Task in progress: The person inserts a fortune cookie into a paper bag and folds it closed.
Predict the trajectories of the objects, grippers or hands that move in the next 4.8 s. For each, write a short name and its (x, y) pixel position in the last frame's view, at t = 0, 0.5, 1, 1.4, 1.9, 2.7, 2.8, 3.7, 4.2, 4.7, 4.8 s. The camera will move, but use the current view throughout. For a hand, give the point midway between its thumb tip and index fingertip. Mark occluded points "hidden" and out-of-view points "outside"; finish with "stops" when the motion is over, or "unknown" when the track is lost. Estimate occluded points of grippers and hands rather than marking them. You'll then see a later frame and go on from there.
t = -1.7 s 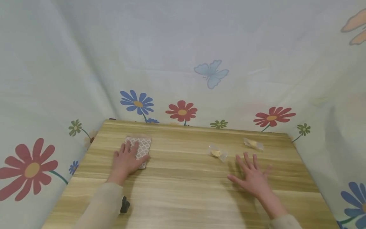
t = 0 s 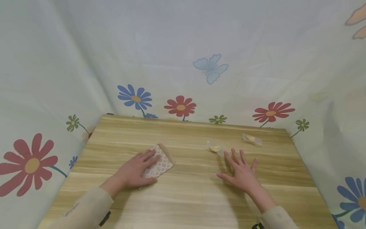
patterned brown paper bag: (152, 165) (150, 166) (150, 165) (150, 165) (149, 164) (149, 163) (149, 162) (154, 161) (158, 162) (163, 162) (162, 161)
left hand: (155, 165) (156, 157) (155, 156) (156, 157) (155, 158) (157, 157) (157, 156) (160, 155) (162, 156) (167, 158) (167, 158)
right hand: (217, 161) (216, 157) (217, 156) (217, 157) (217, 157) (215, 158) (215, 158) (217, 153) (218, 142) (212, 141) (212, 142)

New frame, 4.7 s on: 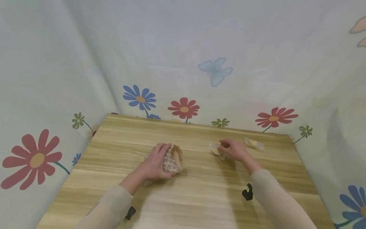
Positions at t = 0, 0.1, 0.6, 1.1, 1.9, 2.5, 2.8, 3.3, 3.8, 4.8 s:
fortune cookie in clear wrapper: (217, 151) (217, 151) (217, 153) (215, 152) (201, 148) (190, 148) (189, 149) (188, 151) (188, 150) (183, 153)
left hand: (169, 158) (169, 159) (169, 159) (170, 159) (173, 155) stops
right hand: (215, 143) (214, 144) (213, 149) (211, 151) (199, 149) (188, 150) (187, 151) (184, 153) (184, 152) (180, 152)

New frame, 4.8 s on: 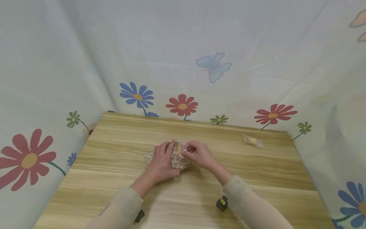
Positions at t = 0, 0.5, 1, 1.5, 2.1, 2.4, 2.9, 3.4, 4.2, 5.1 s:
right hand: (179, 151) (181, 152) (181, 150) (187, 144) (218, 142) (236, 138) (247, 136) (246, 140) (244, 141) (240, 139)

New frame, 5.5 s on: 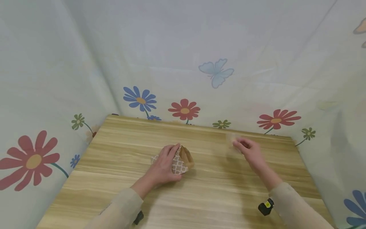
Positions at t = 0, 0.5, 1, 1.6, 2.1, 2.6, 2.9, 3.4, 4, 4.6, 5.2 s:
patterned brown paper bag: (173, 162) (175, 161) (174, 161) (174, 161) (175, 161) (175, 161) (175, 162) (176, 161) (176, 162) (180, 160) (187, 161)
fortune cookie in clear wrapper: (235, 142) (207, 145) (191, 152) (192, 155) (191, 157) (190, 157) (189, 156) (188, 157) hidden hidden hidden
left hand: (178, 158) (179, 158) (179, 157) (180, 157) (181, 157) (181, 157) (182, 157) (183, 157) (183, 157) (183, 153) (179, 146)
right hand: (229, 141) (202, 144) (191, 149) (191, 153) (189, 153) (189, 151) (187, 151) (186, 151) (185, 151) (192, 152) (194, 146)

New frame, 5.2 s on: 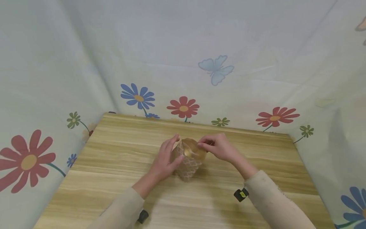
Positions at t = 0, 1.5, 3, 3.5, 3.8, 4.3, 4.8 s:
patterned brown paper bag: (186, 160) (187, 166) (191, 173) stops
left hand: (178, 145) (180, 147) (185, 156) (185, 154) (186, 159) stops
right hand: (194, 145) (198, 146) (191, 156) stops

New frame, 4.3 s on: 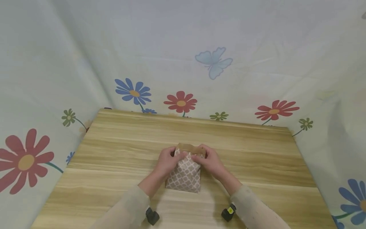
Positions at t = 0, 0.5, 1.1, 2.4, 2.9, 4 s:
left hand: (183, 151) (182, 153) (182, 152) (174, 148) stops
right hand: (189, 154) (191, 154) (196, 154) (198, 151) stops

